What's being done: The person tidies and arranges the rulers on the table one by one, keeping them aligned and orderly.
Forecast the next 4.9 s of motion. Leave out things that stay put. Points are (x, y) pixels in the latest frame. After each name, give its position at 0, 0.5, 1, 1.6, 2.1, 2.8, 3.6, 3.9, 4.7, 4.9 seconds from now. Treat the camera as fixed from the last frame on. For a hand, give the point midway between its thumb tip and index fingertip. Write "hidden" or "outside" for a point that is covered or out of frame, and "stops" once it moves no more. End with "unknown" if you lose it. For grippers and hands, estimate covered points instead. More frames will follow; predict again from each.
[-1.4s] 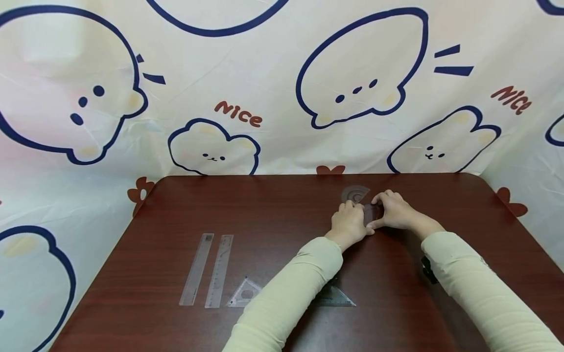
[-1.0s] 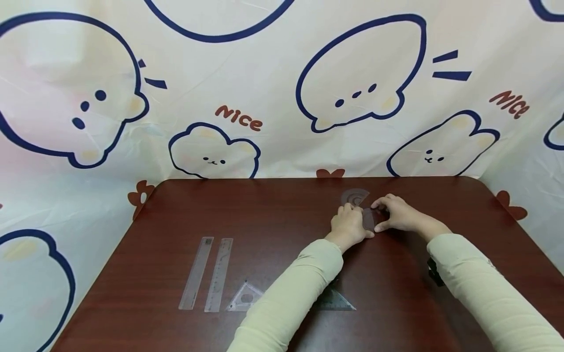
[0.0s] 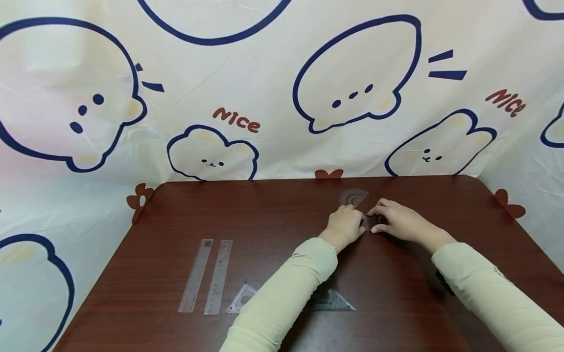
purple-tinted solid protractor: (370, 220) (368, 221) (370, 220) (376, 220) (379, 225) (385, 233) (389, 257) (388, 267) (385, 286) (383, 290)
left hand: (359, 225) (360, 224) (359, 217) (360, 214) (362, 221) (368, 235) (374, 258) (372, 266) (367, 284) (365, 287)
right hand: (365, 223) (365, 222) (366, 222) (368, 222) (372, 225) (383, 233) (388, 257) (384, 267) (378, 286) (377, 290)

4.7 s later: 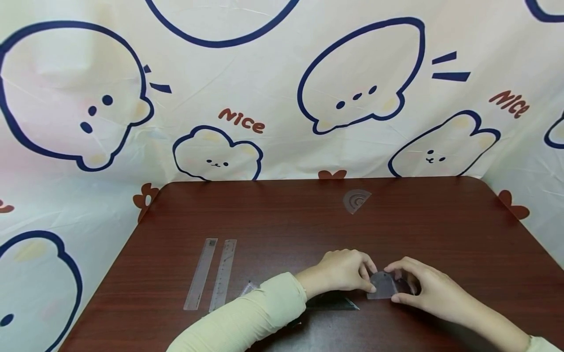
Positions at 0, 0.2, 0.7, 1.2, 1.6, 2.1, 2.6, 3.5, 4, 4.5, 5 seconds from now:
purple-tinted solid protractor: (389, 286) (387, 290) (386, 296) stops
left hand: (370, 284) (369, 286) (366, 293) (366, 294) (365, 293) (363, 283) (355, 257) (346, 222) (341, 212) (340, 207) (344, 204)
right hand: (382, 285) (381, 289) (380, 295) (379, 296) (378, 298) (377, 292) (369, 269) (369, 233) (366, 220) (362, 206) (361, 202)

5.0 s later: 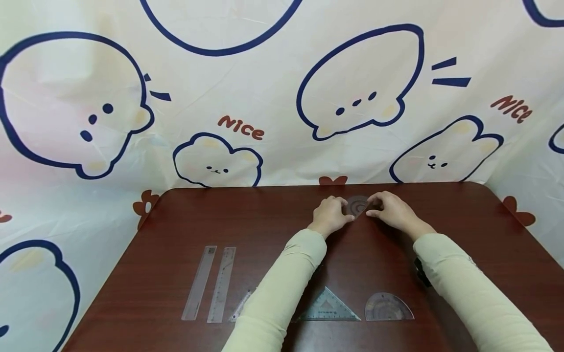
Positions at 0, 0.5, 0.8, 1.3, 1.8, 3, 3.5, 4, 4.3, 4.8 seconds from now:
right hand: (362, 208) (361, 205) (359, 203) (357, 203) (357, 204) (353, 202) (352, 202) (352, 200) (352, 201) (362, 199)

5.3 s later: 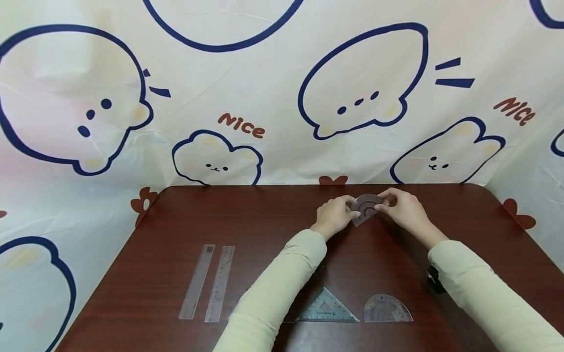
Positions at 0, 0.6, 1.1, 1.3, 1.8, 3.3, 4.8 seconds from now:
clear protractor with arc cutouts: (366, 208) (374, 212) (382, 218) (387, 220) (399, 228) (432, 271) (439, 303)
left hand: (353, 208) (359, 210) (368, 216) (373, 217) (383, 225) (417, 267) (422, 300)
right hand: (372, 202) (383, 211) (394, 218) (397, 220) (411, 228) (444, 268) (451, 305)

